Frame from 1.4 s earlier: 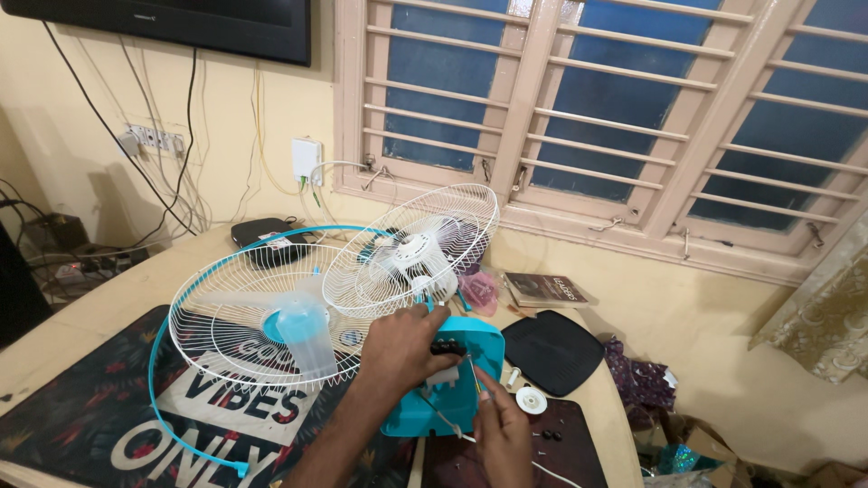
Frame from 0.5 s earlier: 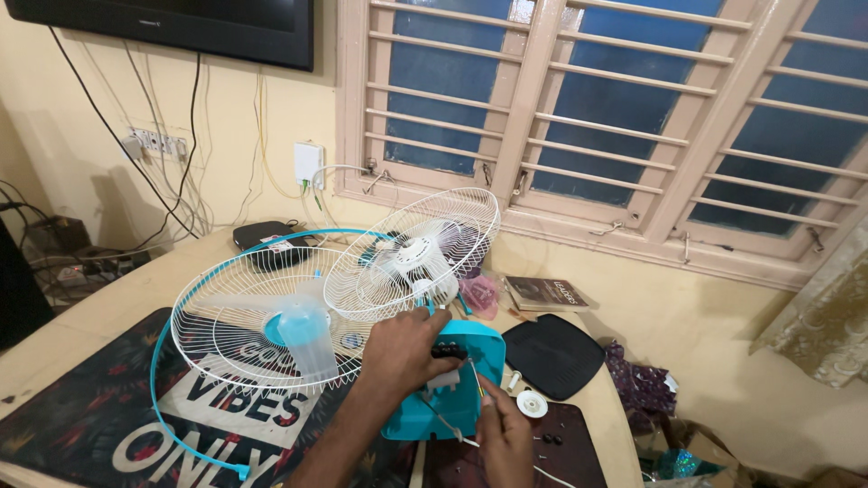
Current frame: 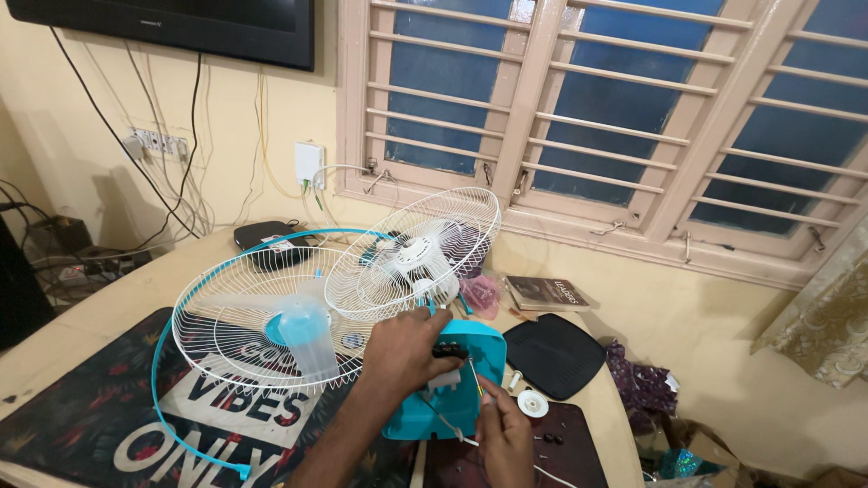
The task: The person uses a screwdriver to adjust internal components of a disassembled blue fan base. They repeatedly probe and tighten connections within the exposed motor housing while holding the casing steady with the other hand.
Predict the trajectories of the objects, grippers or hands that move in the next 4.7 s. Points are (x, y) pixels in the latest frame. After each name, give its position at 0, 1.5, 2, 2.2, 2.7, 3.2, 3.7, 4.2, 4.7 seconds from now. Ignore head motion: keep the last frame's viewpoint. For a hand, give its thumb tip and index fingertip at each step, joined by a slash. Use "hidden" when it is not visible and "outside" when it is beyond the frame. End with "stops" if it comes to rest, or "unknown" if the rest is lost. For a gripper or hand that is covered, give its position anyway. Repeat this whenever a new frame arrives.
left hand: (457, 367)/(439, 329) (454, 368)/(440, 325) (456, 367)/(439, 327) (458, 367)/(440, 327) (458, 368)/(440, 327) (459, 366)/(442, 326) (457, 368)/(443, 322) (455, 367)/(439, 325) (447, 379)/(440, 308)

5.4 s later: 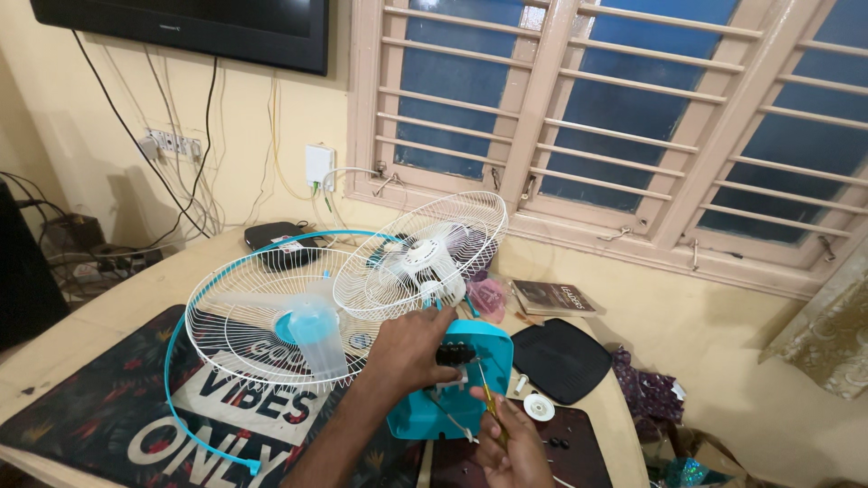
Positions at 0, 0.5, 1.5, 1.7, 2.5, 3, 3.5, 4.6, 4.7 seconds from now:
left hand: (457, 381)/(447, 321) (459, 380)/(446, 320) (461, 373)/(449, 313) stops
right hand: (501, 399)/(475, 393) (500, 393)/(479, 398) (488, 399)/(495, 380) (492, 404)/(497, 389) (501, 401)/(474, 397) (500, 400)/(475, 394) (499, 395)/(477, 396) (491, 398)/(498, 380) (492, 394)/(496, 384)

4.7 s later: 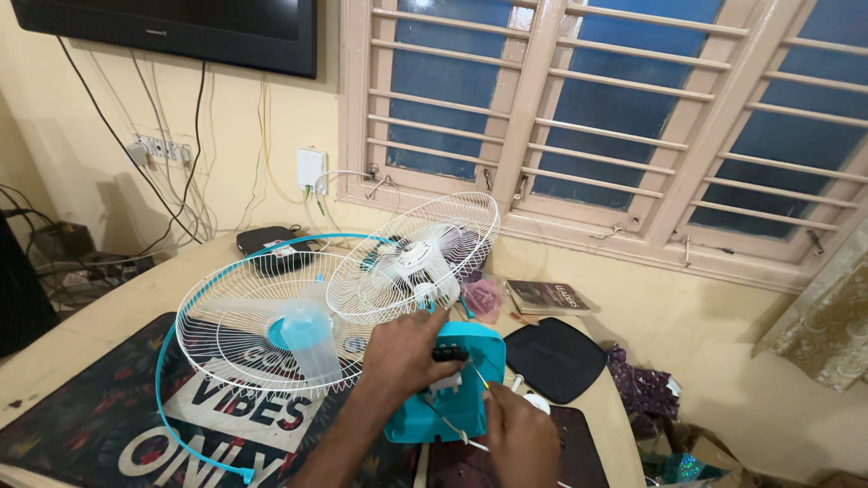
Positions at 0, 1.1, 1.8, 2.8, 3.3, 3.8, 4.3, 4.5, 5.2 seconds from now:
left hand: (460, 369)/(444, 314) (461, 367)/(443, 316) (460, 369)/(442, 318) (461, 370)/(442, 319) (460, 368)/(441, 323) (461, 368)/(445, 309) (460, 369)/(443, 314) (455, 370)/(438, 320) (446, 342)/(434, 332)
right hand: (487, 393)/(490, 383) (494, 395)/(467, 398) (493, 396)/(470, 400) (482, 396)/(475, 392) (483, 403)/(494, 379) (500, 398)/(475, 400) (495, 398)/(469, 395) stops

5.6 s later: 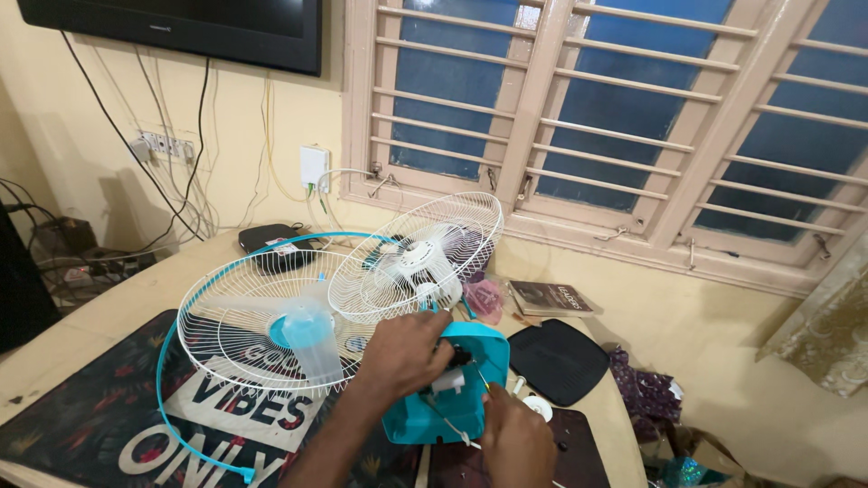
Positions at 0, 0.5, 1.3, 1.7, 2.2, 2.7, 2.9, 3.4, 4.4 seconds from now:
yellow-handled screwdriver: (492, 399) (498, 402) (478, 410) (478, 407) (482, 402) (485, 398) (484, 394) (497, 404) (485, 405)
left hand: (448, 344)/(439, 332) (445, 347)/(439, 331) (453, 371)/(441, 319) (454, 369)/(441, 322) (457, 372)/(441, 326) (459, 368)/(439, 331) stops
right hand: (485, 398)/(490, 386) (492, 400)/(496, 386) (487, 415)/(464, 410) (488, 410)/(465, 405) (488, 405)/(469, 409) (484, 402)/(487, 390) (479, 403)/(485, 380) (489, 409)/(492, 388) (487, 413)/(472, 398)

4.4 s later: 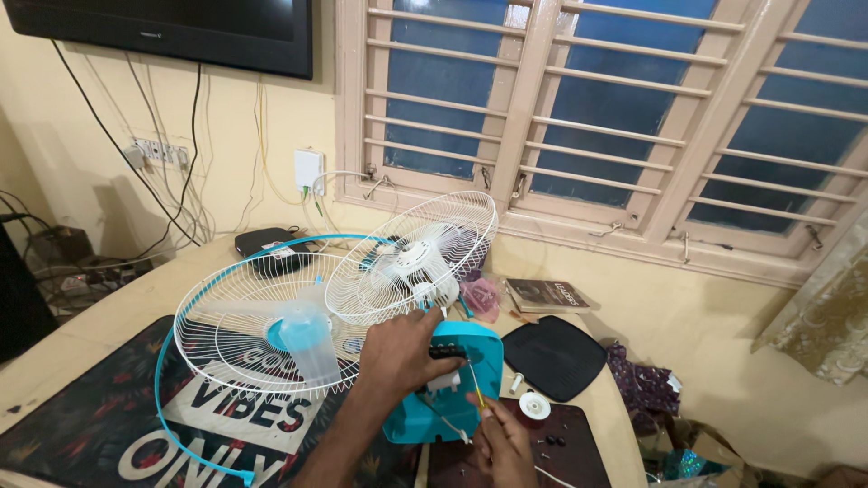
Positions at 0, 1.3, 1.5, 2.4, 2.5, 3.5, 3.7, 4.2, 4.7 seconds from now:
right hand: (483, 411)/(469, 396) (483, 409)/(470, 394) (483, 410)/(471, 395) (483, 408)/(469, 392) (482, 409)/(468, 392) (483, 408)/(470, 394) (484, 407)/(471, 395) (478, 407)/(477, 387) (485, 408)/(487, 376)

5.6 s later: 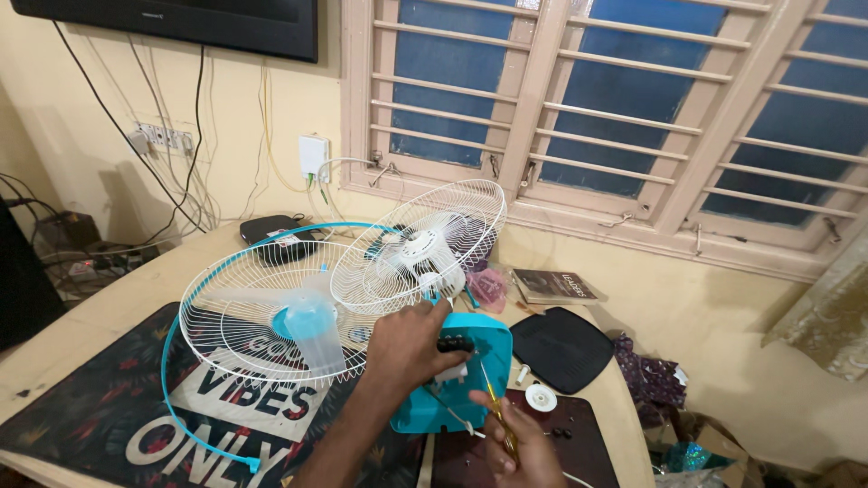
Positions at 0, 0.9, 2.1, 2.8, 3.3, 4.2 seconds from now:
right hand: (507, 400)/(474, 398) (501, 398)/(473, 393) (500, 398)/(473, 394) (497, 393)/(475, 396) (485, 397)/(486, 371) (503, 399)/(482, 383)

